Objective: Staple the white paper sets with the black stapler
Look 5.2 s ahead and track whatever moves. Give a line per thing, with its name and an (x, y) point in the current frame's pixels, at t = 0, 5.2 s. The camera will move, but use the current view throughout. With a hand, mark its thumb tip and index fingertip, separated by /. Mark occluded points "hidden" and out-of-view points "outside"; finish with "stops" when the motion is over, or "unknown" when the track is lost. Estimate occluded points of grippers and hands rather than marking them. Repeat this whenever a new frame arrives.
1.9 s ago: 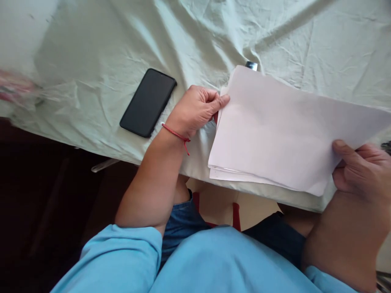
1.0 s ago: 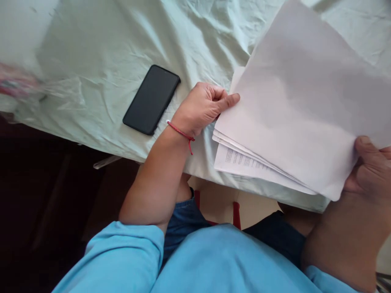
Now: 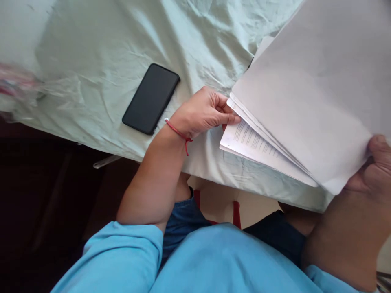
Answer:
stack of white paper sheets: (312, 98) (312, 80)
left hand: (245, 123)/(236, 122) (267, 84)/(228, 97)

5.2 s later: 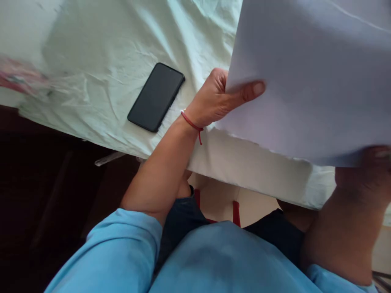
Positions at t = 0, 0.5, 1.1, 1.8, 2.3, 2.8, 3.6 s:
stack of white paper sheets: (312, 81) (311, 91) (289, 150) (290, 155) (291, 154) stops
left hand: (270, 85)/(231, 96) (265, 89)/(250, 109) (236, 111)/(233, 115) (237, 105)/(237, 103) (251, 81)/(252, 85) (252, 95)/(253, 97) (254, 108)/(245, 93)

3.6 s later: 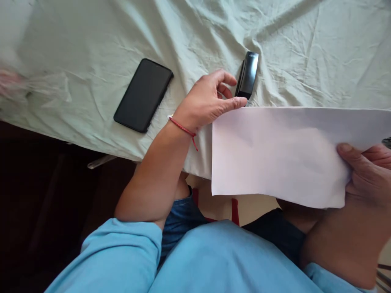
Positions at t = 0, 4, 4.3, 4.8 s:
stack of white paper sheets: (288, 155) (282, 154) (286, 149) (302, 132)
left hand: (247, 104)/(238, 89) (259, 179)/(245, 179) (264, 96)/(239, 115) (242, 112)/(230, 88)
right hand: (341, 147)/(342, 137) (319, 145)/(318, 139) (336, 144)/(336, 135) (363, 140)/(368, 127)

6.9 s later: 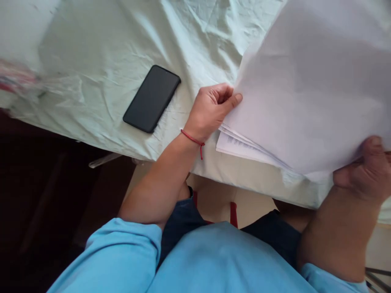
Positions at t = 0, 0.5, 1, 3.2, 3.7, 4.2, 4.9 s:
stack of white paper sheets: (309, 94) (309, 102) (316, 116) (309, 105) (309, 87) (308, 91) (282, 146)
left hand: (254, 94)/(235, 105) (253, 88)/(237, 105) (259, 111)/(253, 110) (267, 82)/(238, 103) (262, 107)/(247, 103) unknown
right hand: (369, 140)/(380, 127) (358, 145)/(355, 137) (375, 149)/(385, 138) unknown

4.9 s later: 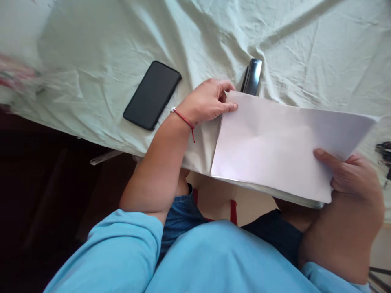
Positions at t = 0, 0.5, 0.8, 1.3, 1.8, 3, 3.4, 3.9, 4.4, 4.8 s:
stack of white paper sheets: (284, 145) (276, 157) (280, 155) (282, 153) (284, 154) (290, 153) (292, 150) (291, 150) (294, 159) (313, 101)
left hand: (238, 108)/(238, 103) (231, 115)/(235, 119) (229, 112)/(239, 114) (228, 109)/(231, 109) (232, 110)/(234, 107) (244, 107)/(241, 93) (241, 107)/(245, 100) (252, 94)/(239, 102) (252, 79)/(239, 102) unknown
right hand: (317, 152)/(316, 148) (312, 151)/(307, 154) (320, 149)/(316, 146) (327, 148)/(322, 143) (329, 150)/(326, 144) (335, 150)/(335, 143) (336, 148)/(335, 142) (336, 148)/(334, 144) (339, 154)/(335, 148) (381, 149)/(386, 144)

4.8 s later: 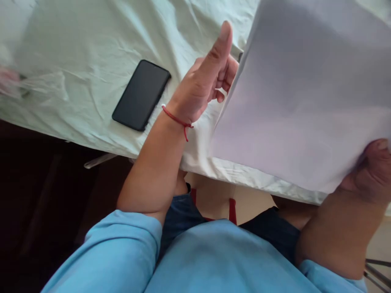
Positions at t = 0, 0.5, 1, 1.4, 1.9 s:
stack of white paper sheets: (305, 96) (292, 106) (293, 106) (292, 102) (290, 104)
right hand: (373, 142)/(378, 137) (353, 132)/(358, 125) (341, 132)/(344, 127) (342, 130)/(345, 130) (343, 129)/(343, 134)

